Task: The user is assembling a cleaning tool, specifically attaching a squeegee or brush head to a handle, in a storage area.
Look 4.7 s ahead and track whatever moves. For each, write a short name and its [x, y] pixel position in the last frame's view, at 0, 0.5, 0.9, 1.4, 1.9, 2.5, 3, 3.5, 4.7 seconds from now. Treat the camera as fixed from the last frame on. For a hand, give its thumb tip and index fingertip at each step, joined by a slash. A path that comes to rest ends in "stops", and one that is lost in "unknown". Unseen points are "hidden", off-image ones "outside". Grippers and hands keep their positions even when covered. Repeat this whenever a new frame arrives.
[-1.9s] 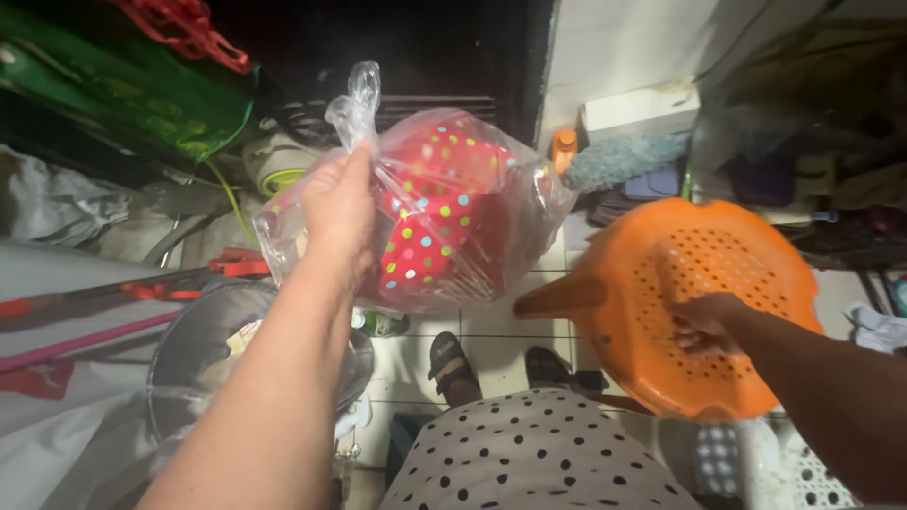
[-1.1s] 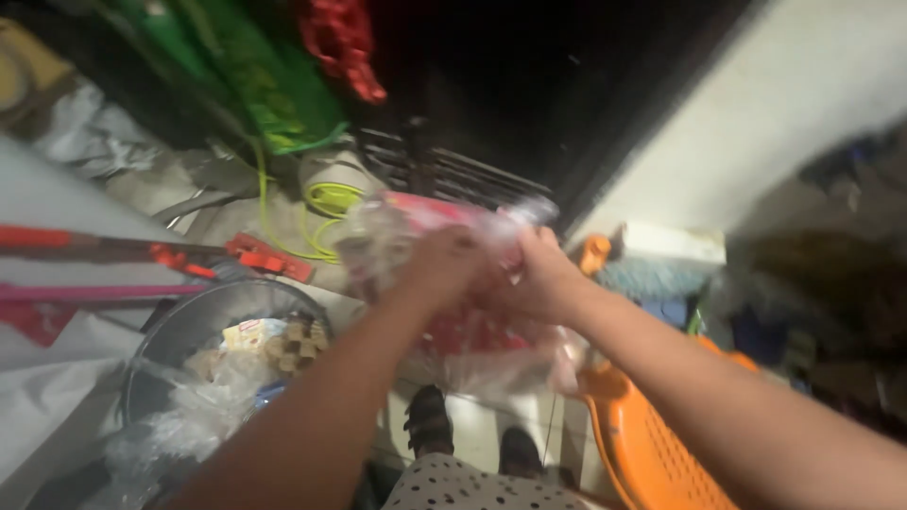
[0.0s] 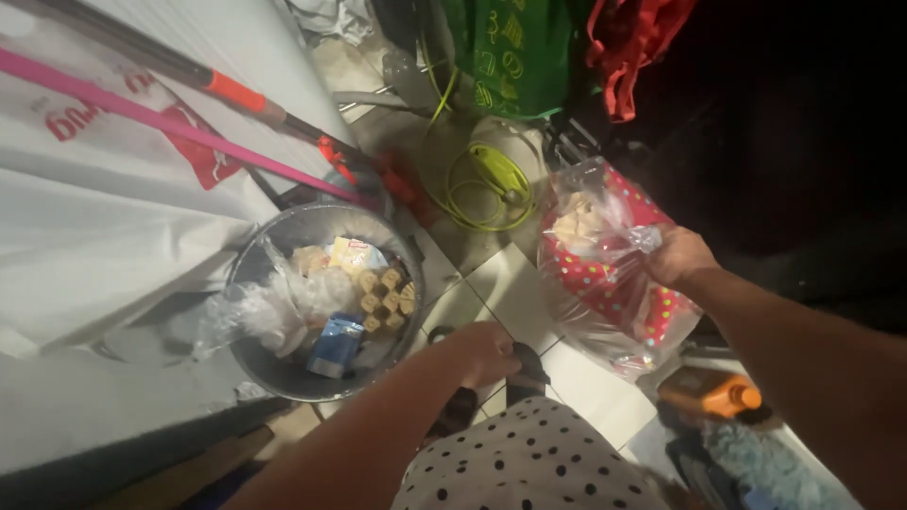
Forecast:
clear bag with red polka-dot contents: [612, 266] [605, 266] [612, 263] [607, 271] [597, 262] [592, 256] stops
green glass bottle: [471, 336] [471, 336] [471, 336] [471, 336] [471, 336] [471, 336] [471, 336] [451, 364] [443, 185]
left hand: [515, 368]/[502, 360] [515, 349]/[504, 340] [497, 369]/[489, 362] [487, 364]/[487, 372] [463, 382]/[469, 374] [469, 340]/[469, 350] [445, 330]/[443, 324] [432, 322]/[432, 318] [412, 209]/[415, 217]
right hand: [646, 256]/[650, 240] [637, 248]/[644, 237] [620, 251]/[629, 248] [612, 260]/[620, 254] [593, 295]/[597, 283] [509, 340]/[509, 320] [478, 354]/[477, 319] [447, 376]/[445, 353] [439, 159]/[440, 156]

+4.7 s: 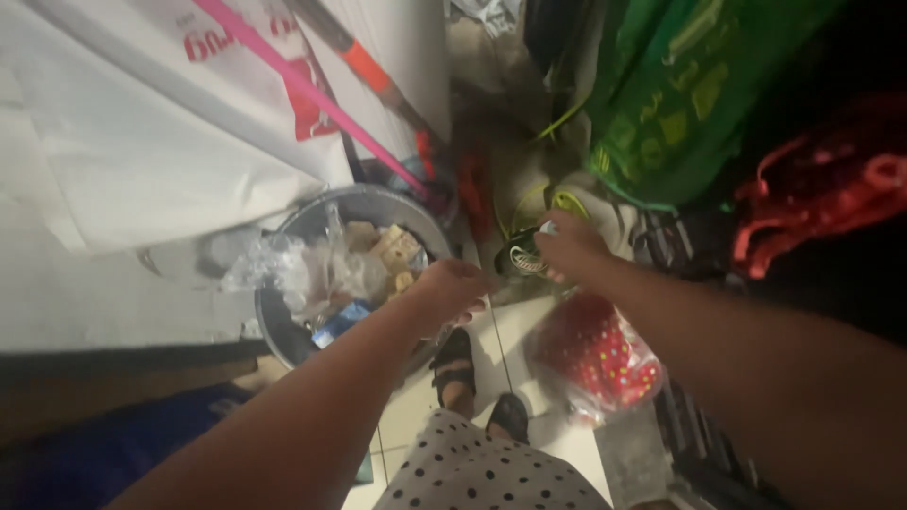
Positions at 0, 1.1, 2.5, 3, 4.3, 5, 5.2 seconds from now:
green glass bottle: [524, 255] [493, 124] hidden [471, 99] stops
round dark gray trash bin: [354, 276] [354, 276] [354, 276] [354, 276] [384, 257] stops
clear bin liner with trash: [351, 276] [351, 276] [351, 276] [351, 276] [386, 260] stops
left hand: [490, 281]/[486, 284] [469, 136]/[470, 148] [473, 146]/[471, 152] [442, 194]/[443, 200] [367, 340]/[363, 345] [376, 349]/[374, 353] [379, 351]/[378, 354]
right hand: [538, 236]/[537, 228] [496, 97]/[499, 91] [448, 92]/[451, 90] [461, 113]/[462, 116] [481, 254]/[474, 253] [473, 260]/[461, 263] [474, 287]/[460, 290]

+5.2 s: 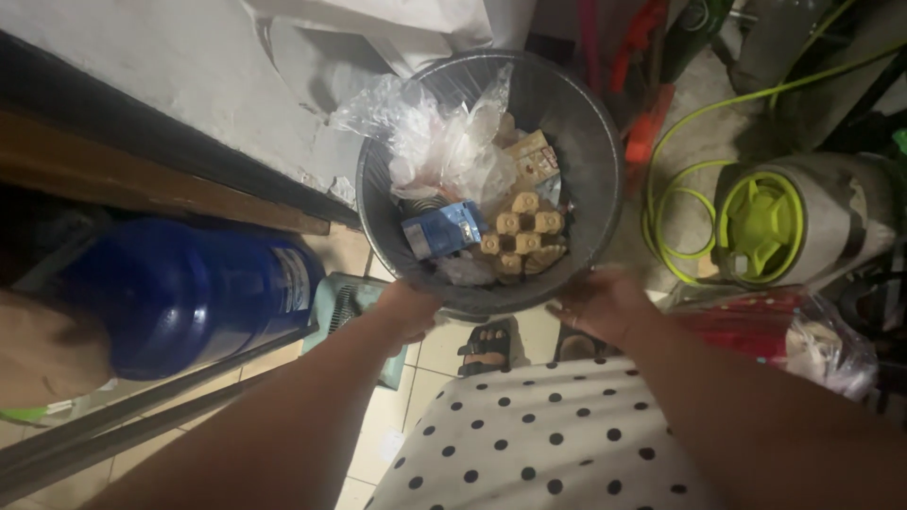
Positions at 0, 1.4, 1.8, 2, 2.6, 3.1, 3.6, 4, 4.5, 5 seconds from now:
left hand: [442, 300]/[438, 301] [475, 325]/[472, 322] [464, 300]/[467, 310] [425, 254]/[454, 258] [433, 275]/[429, 277] [421, 290]/[421, 290] [418, 289]/[423, 295] [418, 282]/[420, 285] [428, 276]/[423, 284] [391, 229]/[393, 239]
right hand: [586, 273]/[565, 269] [504, 325]/[506, 328] [512, 308]/[508, 322] [503, 304]/[500, 319] [573, 219]/[571, 222] [614, 224]/[608, 243] [627, 185]/[633, 198] [628, 150]/[617, 150] [601, 136]/[602, 142] [613, 182]/[615, 194]

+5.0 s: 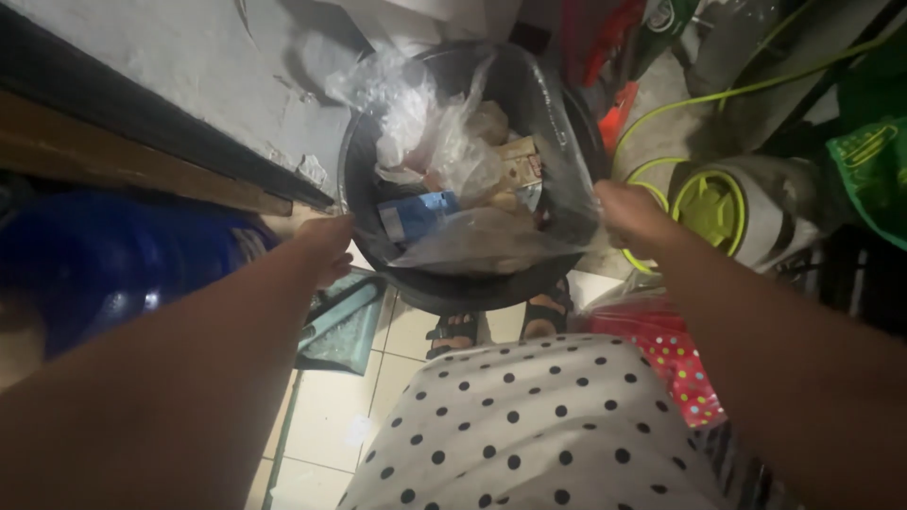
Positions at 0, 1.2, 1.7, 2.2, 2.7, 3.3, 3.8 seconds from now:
clear bin liner with trash: [465, 170] [478, 186] [486, 181] [479, 180] [494, 170] [488, 164] [467, 164]
left hand: [353, 220]/[354, 230] [345, 190]/[351, 202] [348, 211]/[351, 212] [321, 154]/[322, 171] [342, 145]/[351, 150] [387, 152]/[395, 157] [367, 167]/[344, 175]
right hand: [596, 190]/[596, 204] [607, 178]/[603, 189] [594, 141]/[593, 151] [565, 141]/[585, 161] [631, 104]/[625, 121] [595, 118]/[596, 114] [564, 170]/[583, 184]

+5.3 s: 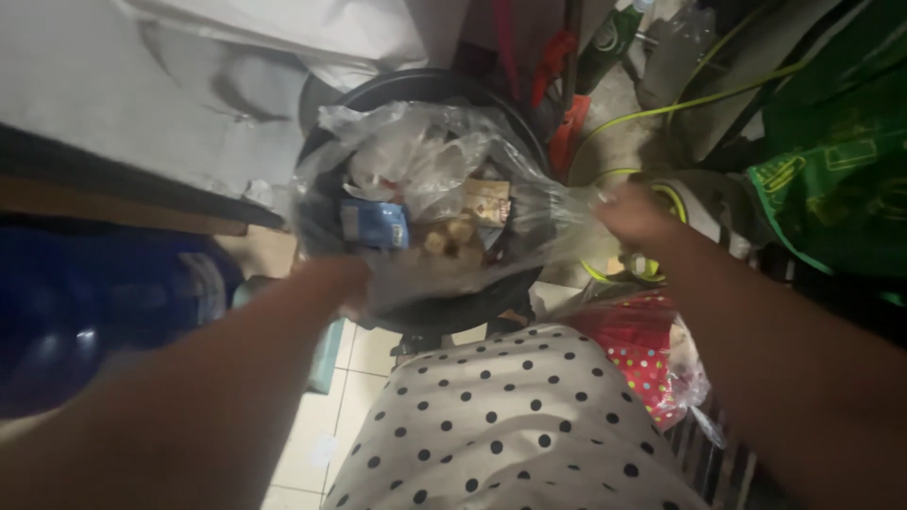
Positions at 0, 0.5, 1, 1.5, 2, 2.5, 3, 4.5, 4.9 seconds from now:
clear bin liner with trash: [439, 205] [428, 215] [418, 220] [395, 201] stops
teal long-handled dustpan: [319, 354] [319, 354] [319, 354] [319, 354] [319, 354] [319, 354] [149, 478] [171, 481] [180, 469]
teal broom with metal handle: [325, 348] [325, 348] [325, 348] [325, 348] [325, 348] [325, 348] [132, 423] [304, 311] [300, 364]
left hand: [355, 286]/[349, 230] [353, 369]/[344, 341] [358, 412]/[353, 383] outside/[192, 493] outside outside outside outside outside
right hand: [594, 207]/[603, 215] [562, 206]/[607, 180] [499, 200]/[528, 157] [382, 416]/[393, 390] outside outside outside outside outside

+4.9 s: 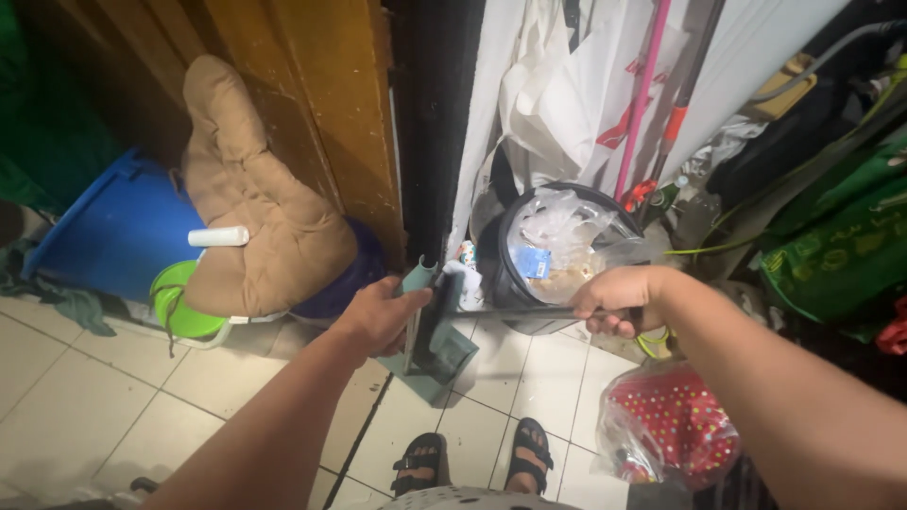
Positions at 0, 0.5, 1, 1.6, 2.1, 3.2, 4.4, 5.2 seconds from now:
teal long-handled dustpan: [429, 361] [439, 360] [451, 337] [436, 356] [439, 343] [419, 354] [424, 364] [423, 353]
teal broom with metal handle: [510, 315] [506, 322] [527, 296] [541, 278] [522, 263] [528, 269] [541, 275] [556, 319]
left hand: [428, 292]/[417, 299] [451, 292]/[436, 295] [455, 261]/[425, 258] [453, 268]/[423, 260] [458, 257]/[434, 254] [454, 270]/[439, 278] [454, 280]/[428, 268] [463, 281]/[451, 280]
right hand: [581, 318]/[568, 318] [558, 315]/[563, 318] [587, 291]/[585, 293] [602, 283]/[587, 274] [559, 267]/[567, 268] [580, 275]/[582, 285] [601, 283]/[593, 291] [627, 319]/[636, 326]

